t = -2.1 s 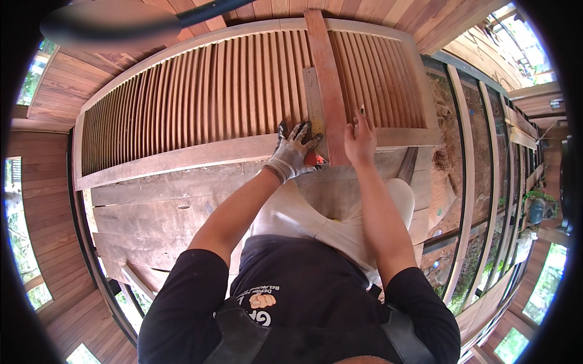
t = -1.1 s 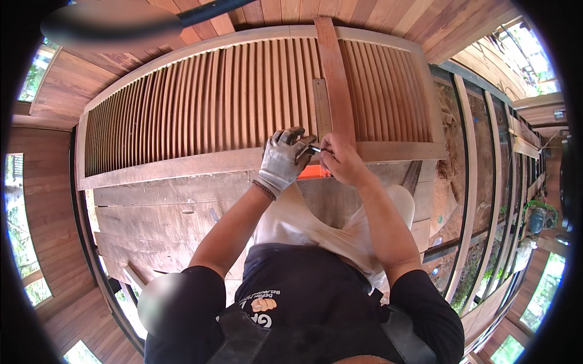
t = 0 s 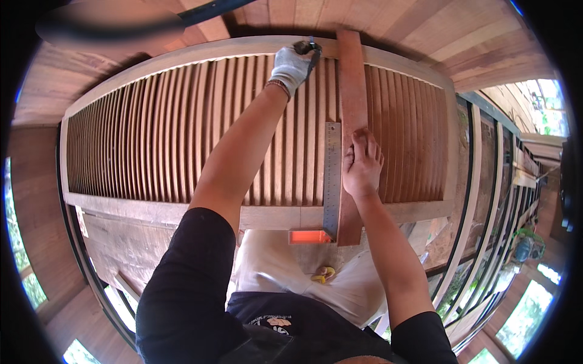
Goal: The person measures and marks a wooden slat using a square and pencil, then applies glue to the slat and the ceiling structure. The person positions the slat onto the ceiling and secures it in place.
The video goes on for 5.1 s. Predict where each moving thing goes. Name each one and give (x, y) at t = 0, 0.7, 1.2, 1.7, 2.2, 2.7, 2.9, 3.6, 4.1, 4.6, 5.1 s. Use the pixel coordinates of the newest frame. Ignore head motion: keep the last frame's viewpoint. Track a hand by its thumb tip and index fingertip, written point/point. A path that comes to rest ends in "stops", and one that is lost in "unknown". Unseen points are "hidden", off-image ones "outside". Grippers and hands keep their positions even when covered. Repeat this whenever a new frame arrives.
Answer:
steel try square with orange handle: (332, 187) (332, 187) (332, 187) (332, 187) (332, 187) (332, 187) (332, 187) (330, 187) (327, 176) stops
reddish wooden slat: (354, 127) (353, 123) (354, 123) (353, 125) (355, 127) (352, 132) (358, 133) (361, 161) (358, 157) stops
dark pencil: (312, 45) (322, 28) (329, 34) (333, 43) hidden hidden hidden hidden (371, 202) stops
left hand: (315, 52)/(310, 49) (323, 28)/(320, 26) (326, 37)/(318, 35) (335, 45)/(322, 46) (303, 122)/(307, 110) (270, 199)/(278, 186) (271, 191)/(277, 179) (315, 234)/(315, 209) (312, 224)/(317, 206) stops
right hand: (352, 152)/(354, 135) (349, 153)/(353, 136) (348, 153)/(352, 136) (347, 151)/(352, 135) (348, 149)/(352, 135) (344, 145)/(354, 129) (347, 152)/(361, 133) (359, 215)/(362, 203) (341, 218)/(365, 199) stops

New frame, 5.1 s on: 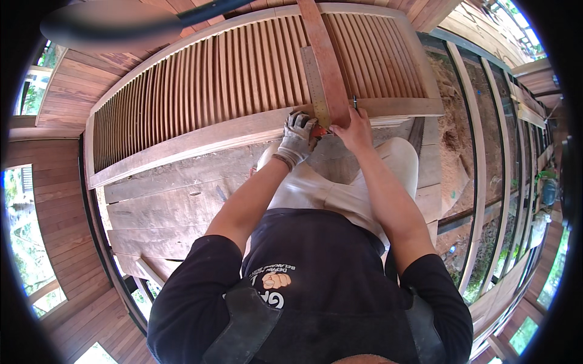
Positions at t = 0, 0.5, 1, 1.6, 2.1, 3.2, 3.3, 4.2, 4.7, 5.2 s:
steel try square with orange handle: (315, 89) (316, 90) (316, 90) (295, 93) (215, 109) (210, 113) stops
reddish wooden slat: (327, 60) (327, 60) (327, 60) (329, 57) (344, 54) (355, 61) (355, 61) (346, 46) (437, 101) (423, 221)
dark pencil: (355, 102) (356, 103) (356, 103) (361, 103) (387, 100) (332, 96) (332, 95) (393, 88) hidden hidden
left hand: (315, 138)/(314, 120) (315, 139)/(315, 119) (315, 138)/(315, 120) (299, 141)/(294, 119) (221, 149)/(214, 133) (279, 138)/(270, 109) (279, 139)/(270, 109) (286, 132)/(277, 105) (299, 131)/(292, 100) (300, 128)/(293, 98)
right hand: (334, 127)/(351, 107) (334, 127)/(351, 107) (333, 127)/(352, 107) (338, 125)/(355, 103) (364, 117)/(380, 102) (339, 114)/(335, 106) (340, 115)/(335, 107) (372, 102)/(387, 90) (419, 167)/(437, 164) (382, 245)/(388, 255)

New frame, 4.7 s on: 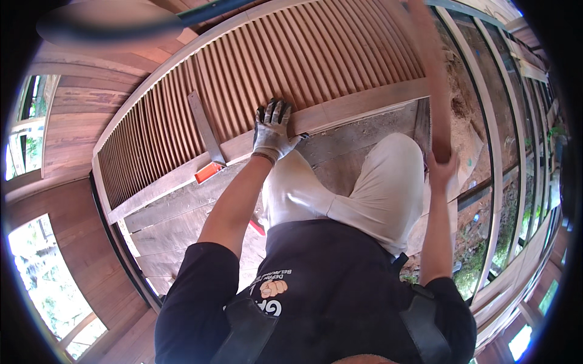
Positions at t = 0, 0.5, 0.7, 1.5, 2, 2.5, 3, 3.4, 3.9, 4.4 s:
steel try square with orange handle: (206, 135) (206, 135) (206, 135) (204, 133) (306, 163) (316, 124) (366, 175) (403, 159) (348, 147) (293, 145)
reddish wooden slat: (437, 77) (442, 200) (437, 203) (439, 201) stops
dark pencil: hidden hidden hidden hidden hidden (343, 123) hidden hidden hidden (332, 151)
left hand: (299, 136)/(285, 105) (299, 132)/(286, 102) (297, 132)/(283, 102) (214, 174)/(199, 155) (264, 170)/(267, 155) (290, 131)/(289, 120) (342, 221)/(347, 193) (304, 140)/(292, 110) (304, 156)/(291, 129) (310, 180)/(310, 172)
right hand: (429, 151)/(447, 145) (403, 230)/(410, 238) (398, 229)/(406, 236) (410, 224)/(421, 221) (347, 172)/(351, 149) (327, 143)/(333, 132) (385, 175)/(383, 161) (383, 180)/(383, 173) (348, 176)/(347, 173) (326, 172)/(326, 163)

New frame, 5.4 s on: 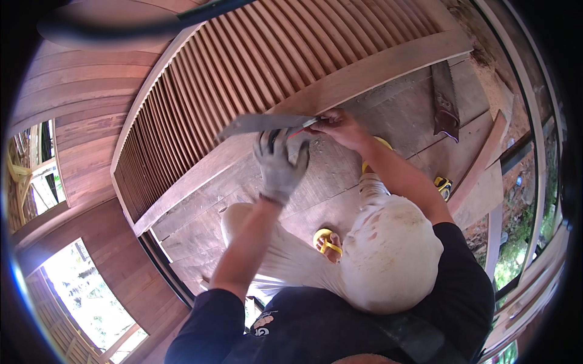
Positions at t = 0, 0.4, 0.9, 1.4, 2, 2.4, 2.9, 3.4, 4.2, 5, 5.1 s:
steel try square with orange handle: (278, 123) (302, 152) (281, 106) (280, 109) (278, 111) (286, 108) (301, 100) (283, 103) (284, 107) stops
dark pencil: hidden hidden hidden hidden hidden (338, 110) (336, 122) (339, 139) (321, 119) stops
left hand: (305, 141)/(288, 121) (282, 126)/(296, 115) (279, 118)/(293, 111) (277, 118)/(289, 109) stops
right hand: (314, 124)/(309, 120) (317, 121)/(311, 110) (313, 120)/(310, 112) (313, 122)/(309, 112) (312, 121)/(309, 113) (340, 124)/(333, 121) (344, 133)/(337, 126) (339, 130)/(334, 124) (325, 122)/(322, 121) stops

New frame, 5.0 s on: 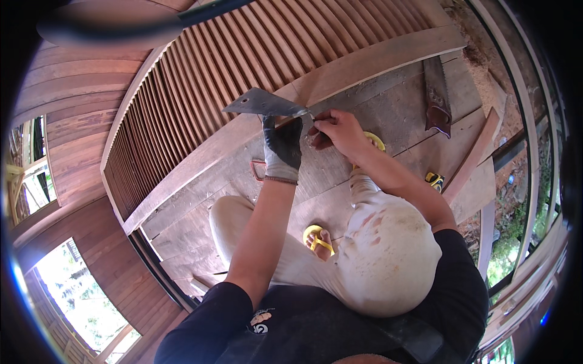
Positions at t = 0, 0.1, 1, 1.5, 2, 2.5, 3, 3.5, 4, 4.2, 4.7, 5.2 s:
steel try square with orange handle: (271, 105) (270, 106) (291, 85) (425, 91) (362, 133) (354, 122) (354, 117) (361, 110) hidden hidden hidden hidden
left hand: (268, 112)/(277, 108) (268, 113)/(277, 109) (279, 121)/(292, 118) (283, 135)/(255, 112) (267, 134)/(242, 103) (261, 128)/(241, 97) (266, 118)/(236, 87) (260, 138)/(249, 104) (453, 76)/(411, 69) outside unknown
right hand: (315, 123)/(313, 122) (313, 119)/(310, 118) (311, 125)/(313, 118) (401, 126)/(400, 127) (368, 136)/(366, 139) (340, 149)/(347, 148) (348, 144)/(349, 141) (422, 236)/(421, 238) outside (486, 300)/(478, 297) (564, 187)/(560, 188) unknown

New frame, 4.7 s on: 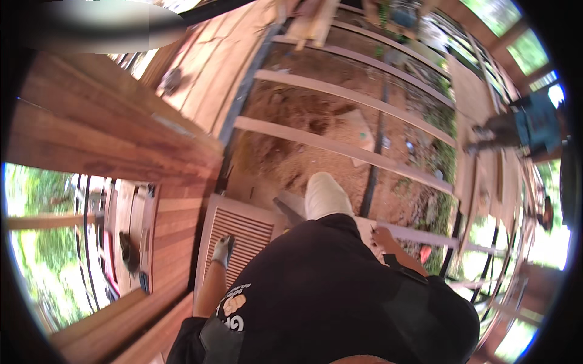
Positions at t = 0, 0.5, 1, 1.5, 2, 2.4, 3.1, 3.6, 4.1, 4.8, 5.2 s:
left hand: (230, 236)/(234, 237) (232, 125)/(232, 123) (199, 91)/(201, 94) (209, 9)/(214, 11) (188, 56)/(187, 60) outside outside/(217, 1) outside outside outside outside
right hand: (370, 232)/(369, 233) (356, 94)/(354, 96) (224, 37)/(224, 38) (211, 12)/(213, 13) outside (265, 12)/(266, 13) outside outside outside outside outside

